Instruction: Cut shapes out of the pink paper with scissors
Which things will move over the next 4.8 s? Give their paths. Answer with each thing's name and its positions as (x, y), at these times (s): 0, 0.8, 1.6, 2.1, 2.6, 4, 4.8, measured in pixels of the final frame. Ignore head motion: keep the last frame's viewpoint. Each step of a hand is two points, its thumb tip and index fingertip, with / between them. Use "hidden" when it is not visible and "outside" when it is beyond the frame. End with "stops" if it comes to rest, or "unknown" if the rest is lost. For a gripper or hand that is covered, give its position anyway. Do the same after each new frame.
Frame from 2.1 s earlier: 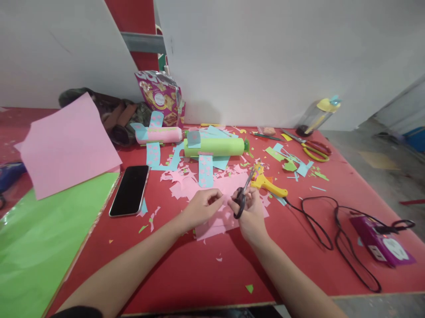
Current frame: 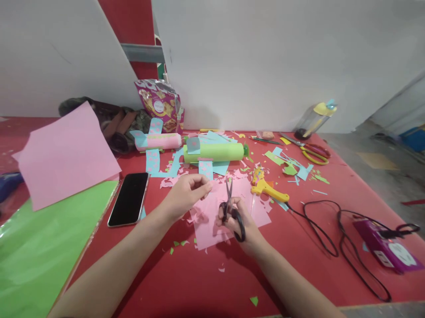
black-handled scissors: (230, 208) (223, 214) (223, 212) (222, 213) (220, 215) (222, 214) (227, 209)
small pink paper piece: (214, 185) (216, 192) (216, 192) (214, 193) (213, 195) (215, 194) (213, 189)
left hand: (214, 185)/(206, 195) (212, 193)/(212, 202) (213, 193)/(210, 203) (212, 193)/(208, 203) (210, 197)/(207, 207) (213, 196)/(208, 206) (212, 190)/(207, 199)
right hand: (225, 218)/(230, 208) (225, 225)/(223, 214) (228, 221)/(224, 214) (226, 222)/(224, 215) (226, 226)/(222, 217) (227, 226)/(224, 217) (224, 220)/(229, 208)

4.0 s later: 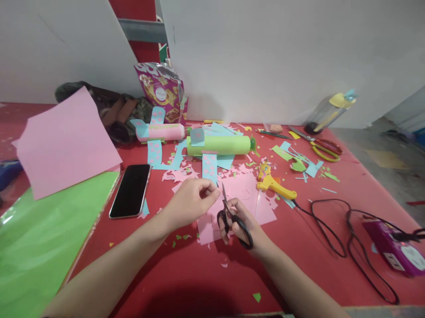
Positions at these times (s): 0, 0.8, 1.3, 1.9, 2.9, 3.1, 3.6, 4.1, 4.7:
black-handled scissors: (228, 212) (233, 207) (247, 201) (245, 202) (239, 203) (230, 204) (226, 209) stops
small pink paper piece: (220, 190) (218, 184) (232, 204) (230, 208) (222, 204) (215, 186) (217, 195) (218, 197) (219, 200)
left hand: (219, 192)/(214, 202) (217, 186)/(212, 195) (226, 206)/(221, 217) (226, 209)/(219, 216) (220, 203)/(210, 214) (213, 185)/(208, 196) (216, 192)/(209, 204) (217, 195)/(207, 206) (218, 196)/(208, 208)
right hand: (234, 225)/(230, 214) (230, 218)/(235, 205) (232, 208)/(248, 200) (229, 209)/(246, 201) (226, 212)/(240, 201) (227, 214)/(230, 201) (232, 227)/(223, 207) (232, 227)/(223, 209) (235, 227)/(223, 211)

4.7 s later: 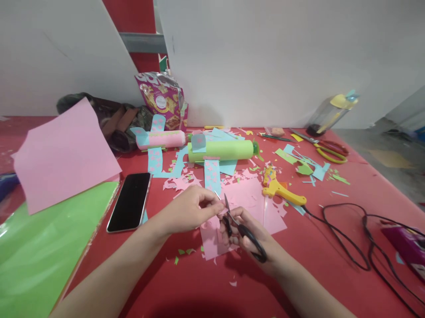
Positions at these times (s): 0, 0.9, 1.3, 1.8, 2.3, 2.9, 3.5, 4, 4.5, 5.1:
black-handled scissors: (232, 221) (235, 216) (236, 215) (238, 217) (236, 217) (246, 210) (250, 213) (254, 211) (245, 213) (236, 221)
small pink paper piece: (224, 209) (228, 205) (230, 205) (232, 206) (231, 208) (237, 215) (237, 224) (239, 217) (229, 204) (226, 202)
left hand: (223, 205)/(213, 219) (231, 202)/(220, 219) (233, 201)/(229, 218) (237, 202)/(233, 221) (236, 200)/(230, 221) (238, 211)/(231, 228) (235, 222)/(224, 236) (235, 215)/(230, 226) (229, 203)/(220, 216) (227, 201)/(221, 213)
right hand: (244, 241)/(230, 221) (243, 229)/(235, 222) (242, 229)/(233, 221) (239, 230)/(235, 222) (239, 231)/(236, 221) (245, 219)/(244, 207) (235, 224)/(248, 209) (237, 218)/(252, 207) (236, 221)/(243, 211) (234, 235)/(233, 220)

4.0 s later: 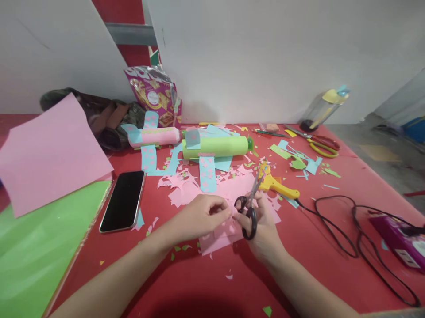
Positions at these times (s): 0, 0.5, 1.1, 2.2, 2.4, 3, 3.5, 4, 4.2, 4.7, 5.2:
black-handled scissors: (248, 205) (239, 208) (230, 216) (229, 216) (228, 216) (228, 217) (227, 218) (227, 217) (227, 217) (230, 216) (230, 214)
small pink paper piece: (234, 211) (223, 199) (221, 197) (220, 199) (219, 198) (218, 198) (217, 199) (217, 198) (217, 199) (222, 200) (223, 199)
left hand: (230, 210)/(226, 221) (224, 198)/(215, 211) (221, 196)/(216, 208) (221, 197)/(212, 210) (220, 198)/(217, 210) (219, 199)/(213, 212) (218, 199)/(212, 213) (220, 200)/(214, 214) (220, 199)/(215, 213) (225, 197)/(222, 212) (226, 194)/(226, 211)
right hand: (232, 212)/(246, 201) (231, 215)/(238, 205) (228, 229)/(228, 214) (227, 227)/(228, 217) (227, 229)/(227, 219) (228, 230)/(226, 218) (231, 233)/(227, 221) (230, 233)/(226, 220) (230, 233)/(226, 220) (233, 230)/(228, 216) (231, 225)/(228, 215)

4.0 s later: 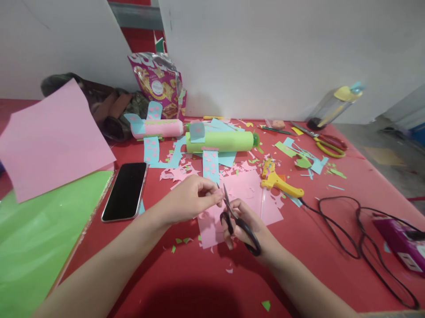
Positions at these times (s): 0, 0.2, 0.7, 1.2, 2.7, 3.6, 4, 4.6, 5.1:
black-handled scissors: (231, 213) (231, 212) (234, 212) (235, 209) (235, 209) (239, 205) (253, 204) (250, 205) (256, 201)
small pink paper piece: (222, 193) (222, 194) (227, 196) (228, 194) (230, 196) (232, 197) (238, 211) (234, 211) (238, 205)
left hand: (224, 195)/(218, 209) (224, 194)/(219, 208) (230, 193)/(227, 208) (231, 190)/(231, 207) (232, 193)/(225, 211) (230, 194)/(223, 209) (237, 215)/(231, 229) (232, 208)/(222, 218) (236, 206)/(229, 217)
right hand: (235, 228)/(230, 216) (235, 228)/(230, 216) (238, 226)/(232, 212) (236, 221)/(232, 210) (234, 220)/(234, 213) (239, 218)/(236, 205) (237, 211)/(250, 196) (234, 212)/(247, 201) (239, 208)/(254, 198)

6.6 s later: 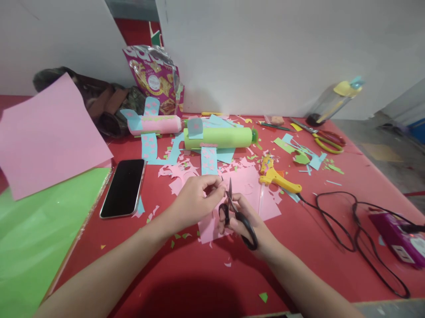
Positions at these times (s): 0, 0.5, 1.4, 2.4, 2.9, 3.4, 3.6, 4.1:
right hand: (229, 218)/(230, 207) (230, 219)/(228, 207) (231, 220)/(230, 209) (237, 223)/(229, 208) (237, 222)/(229, 207) (233, 222)/(229, 210) stops

